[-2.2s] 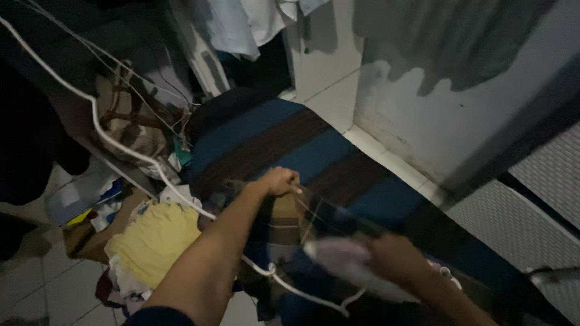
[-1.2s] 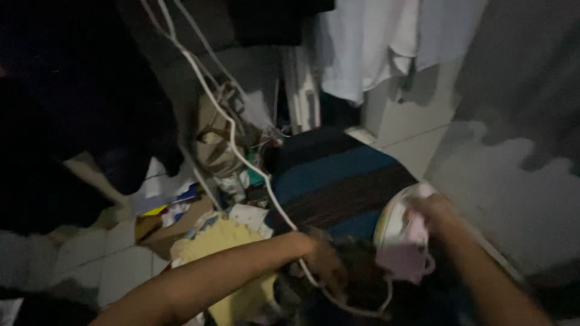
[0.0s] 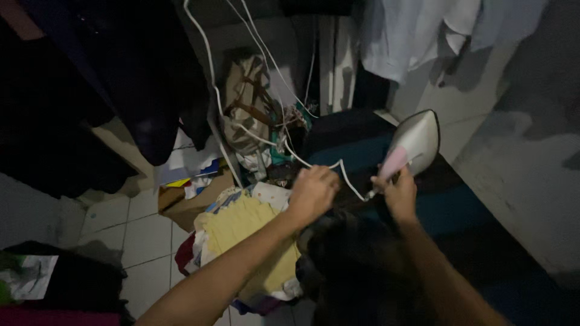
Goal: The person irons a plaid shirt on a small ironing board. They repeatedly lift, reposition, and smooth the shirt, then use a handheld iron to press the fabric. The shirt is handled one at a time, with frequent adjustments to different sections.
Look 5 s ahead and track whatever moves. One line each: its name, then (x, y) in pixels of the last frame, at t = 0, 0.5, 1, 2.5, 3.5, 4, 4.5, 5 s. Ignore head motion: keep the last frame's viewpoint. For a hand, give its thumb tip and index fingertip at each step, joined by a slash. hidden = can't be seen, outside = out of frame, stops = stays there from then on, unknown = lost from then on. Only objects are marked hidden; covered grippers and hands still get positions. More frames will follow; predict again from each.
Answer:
white and pink corded iron: (410, 152) (423, 175) stops
brown and blue plaid shirt: (358, 267) outside outside outside outside outside outside outside
left hand: (331, 189)/(334, 186) (414, 277)/(417, 254) (430, 254)/(433, 239) outside outside outside (407, 292)/(430, 301) (376, 269)/(385, 265)
right hand: (373, 180)/(384, 165) (500, 293)/(487, 276) outside outside outside outside outside outside

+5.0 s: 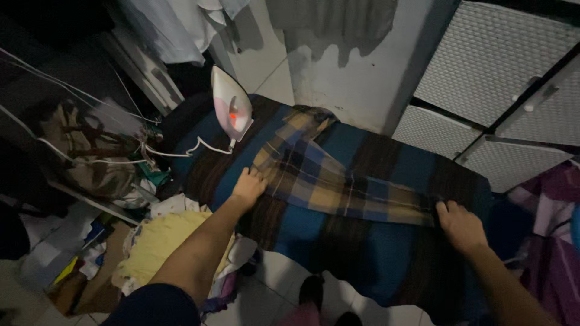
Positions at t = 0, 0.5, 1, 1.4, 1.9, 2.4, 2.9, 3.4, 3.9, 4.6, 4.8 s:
white and pink corded iron: (231, 107) (231, 107) (231, 107) (230, 105) (261, 83) (347, 214) (370, 206) (357, 185) (333, 175) (299, 188) (304, 189)
brown and blue plaid shirt: (322, 181) (320, 184) (288, 147) (288, 147) (288, 147) (288, 147) (323, 177) (317, 159) (300, 163) (305, 156) (306, 154)
left hand: (258, 189)/(263, 182) (271, 171)/(272, 173) (204, 132)/(209, 121) (213, 145)/(213, 127) (237, 144)/(238, 167) (298, 211)/(301, 215) (329, 175)/(340, 162) (306, 163)/(313, 148) (304, 156)/(310, 154) (289, 158)/(305, 145) (274, 171)/(292, 156)
right hand: (450, 221)/(444, 206) (369, 177)/(373, 179) (239, 128)/(242, 120) (229, 119)/(233, 118) (276, 56)/(275, 68) (341, 209)/(359, 216) (359, 206)/(370, 199) (348, 185)/(363, 180) (326, 173)/(340, 171) (291, 196)/(301, 186) (289, 193)/(302, 186)

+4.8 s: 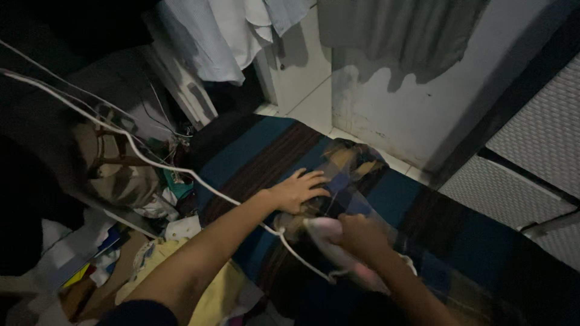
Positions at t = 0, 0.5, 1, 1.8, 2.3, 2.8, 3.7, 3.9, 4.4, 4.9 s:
white and pink corded iron: (346, 252) (427, 280) outside (517, 317) (447, 268) (444, 280) (400, 277) (447, 255) (407, 268) (351, 253)
brown and blue plaid shirt: (352, 206) (354, 225) (369, 228) (365, 219) (357, 226) (358, 225) (351, 224) (358, 226) (352, 218) (346, 201)
left hand: (305, 212)/(329, 196) (369, 215)/(389, 202) (440, 269)/(459, 258) (403, 249)/(414, 235) (355, 228)/(369, 214) (350, 225)/(366, 210) (325, 216)/(349, 208) (325, 215)/(348, 207) (332, 211)/(347, 206) (306, 200)/(322, 199)
right hand: (324, 245)/(338, 234) (407, 246)/(433, 255) (534, 300)/(553, 323) (486, 299)/(505, 295) (423, 264)/(432, 245) (425, 279)/(428, 255) (379, 275)/(379, 252) (424, 246)/(437, 229) (390, 271)/(393, 238) (338, 248)/(341, 229)

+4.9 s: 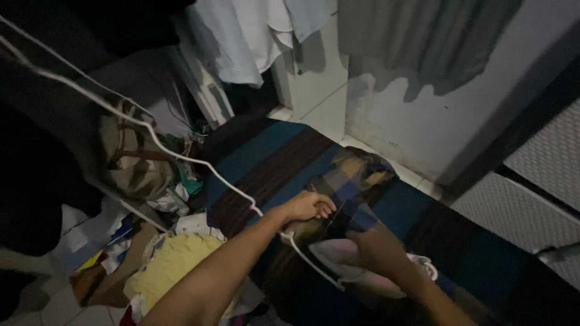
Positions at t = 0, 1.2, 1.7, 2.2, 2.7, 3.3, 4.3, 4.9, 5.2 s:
white and pink corded iron: (358, 264) (234, 131) (246, 151) stops
brown and blue plaid shirt: (358, 213) (314, 187) (314, 187) (334, 181) (514, 130) hidden hidden hidden hidden
left hand: (318, 209)/(333, 210) (235, 158)/(230, 147) (258, 184)/(256, 190) (300, 208)/(306, 197) (412, 173)/(397, 135) outside unknown
right hand: (345, 259)/(350, 240) (241, 157)/(239, 142) (280, 179)/(285, 172) (347, 190)/(347, 183) outside/(561, 61) unknown

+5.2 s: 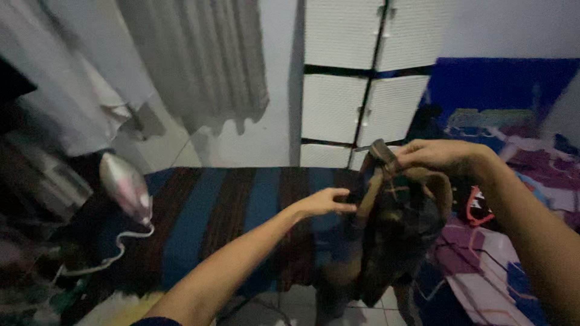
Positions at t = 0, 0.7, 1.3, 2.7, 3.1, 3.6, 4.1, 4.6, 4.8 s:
brown and blue plaid shirt: (391, 231) (318, 259) (220, 291) (307, 216) (295, 240) (285, 245) (291, 237) (298, 240) (294, 245)
left hand: (356, 209)/(351, 200) (191, 197)/(193, 203) outside (164, 134)/(177, 132) (238, 178)/(234, 160) (312, 222)/(315, 213) (378, 227)/(381, 225) (346, 226)/(350, 223) (345, 231)/(349, 227)
right hand: (392, 168)/(387, 173) (328, 144)/(333, 158) (284, 170)/(285, 165) (380, 194)/(376, 187) (379, 192)/(377, 188) (370, 259)/(378, 249) (440, 202)/(447, 196) (358, 238)/(357, 246) (355, 228)/(355, 234)

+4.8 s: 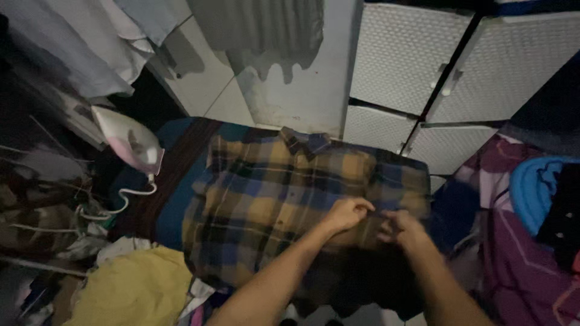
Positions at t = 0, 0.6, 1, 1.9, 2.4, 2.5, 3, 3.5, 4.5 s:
brown and blue plaid shirt: (299, 217) (294, 215) (287, 208) (237, 180) (209, 140) (210, 140) (210, 142) (280, 168) (284, 179)
left hand: (364, 213)/(371, 209) (359, 235)/(365, 232) (237, 187)/(241, 183) (209, 163)/(209, 161) (186, 68)/(182, 56) (181, 70)/(175, 59) (193, 146)/(173, 135) (268, 156)/(260, 148) (289, 173)/(291, 164)
right hand: (384, 207)/(382, 213) (373, 258)/(382, 262) (293, 165)/(304, 165) (229, 133)/(225, 132) (210, 84)/(215, 90) (206, 73)/(209, 85) (177, 93)/(178, 88) (328, 127)/(320, 127) (302, 181)/(304, 170)

